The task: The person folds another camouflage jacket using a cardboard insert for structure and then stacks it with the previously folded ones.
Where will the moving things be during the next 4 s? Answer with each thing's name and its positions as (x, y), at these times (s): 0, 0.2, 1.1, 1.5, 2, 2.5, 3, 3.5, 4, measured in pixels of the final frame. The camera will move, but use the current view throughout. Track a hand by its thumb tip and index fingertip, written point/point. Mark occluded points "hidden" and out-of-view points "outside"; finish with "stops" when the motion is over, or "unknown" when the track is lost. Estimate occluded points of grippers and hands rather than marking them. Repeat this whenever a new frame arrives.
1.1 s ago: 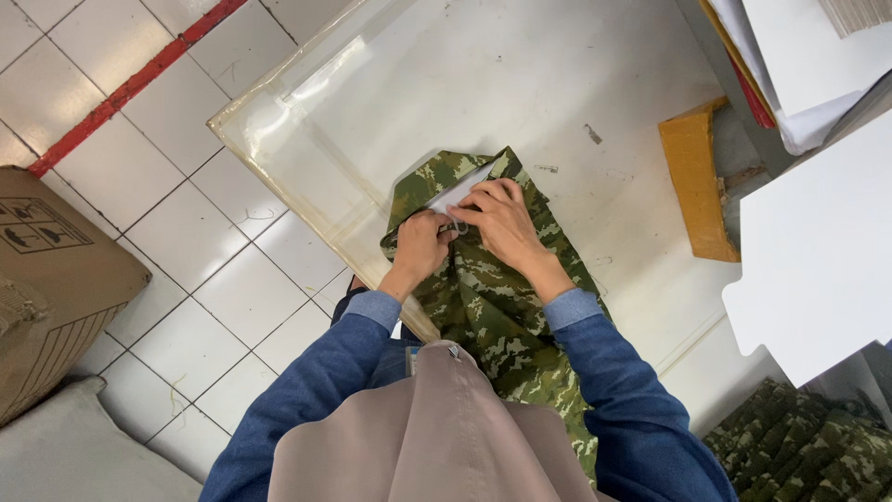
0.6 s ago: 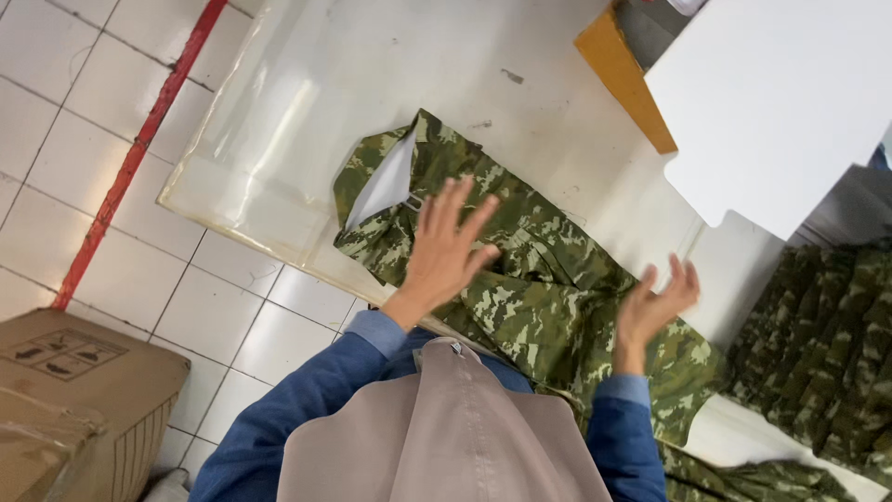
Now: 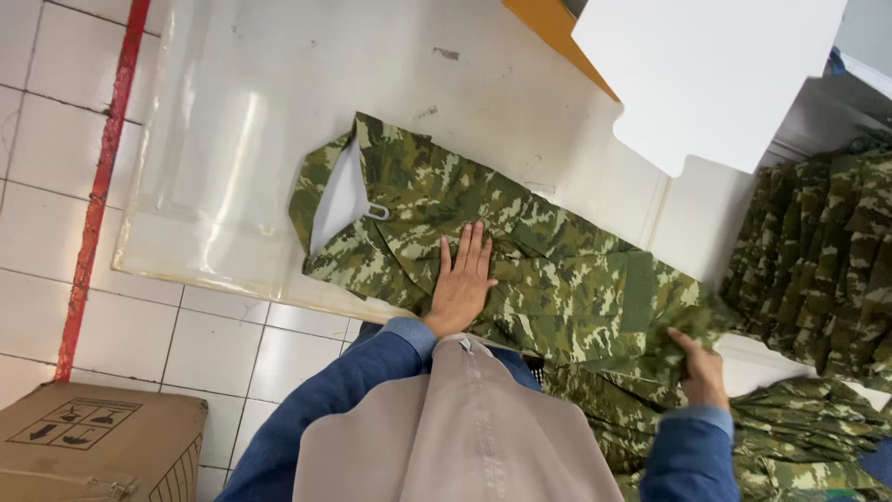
green camouflage jacket: (502, 258) (506, 252) (431, 166) (456, 158) (482, 214) (481, 220) (485, 217) (481, 222) (481, 224)
left hand: (496, 283)/(487, 243) (490, 281)/(484, 241) (379, 238)/(394, 227) (412, 262)/(390, 241) (413, 267)/(397, 266) (448, 208)/(444, 205) (448, 186)/(437, 209) (439, 188)/(432, 211) (446, 193)/(429, 179)
right hand: (672, 324)/(696, 335) (644, 285)/(648, 264) (520, 232)/(525, 253) (521, 249)/(529, 258) (524, 280)/(547, 283) (506, 206)/(527, 199) (518, 197)/(520, 195) (516, 190)/(521, 205) (531, 199)/(536, 188)

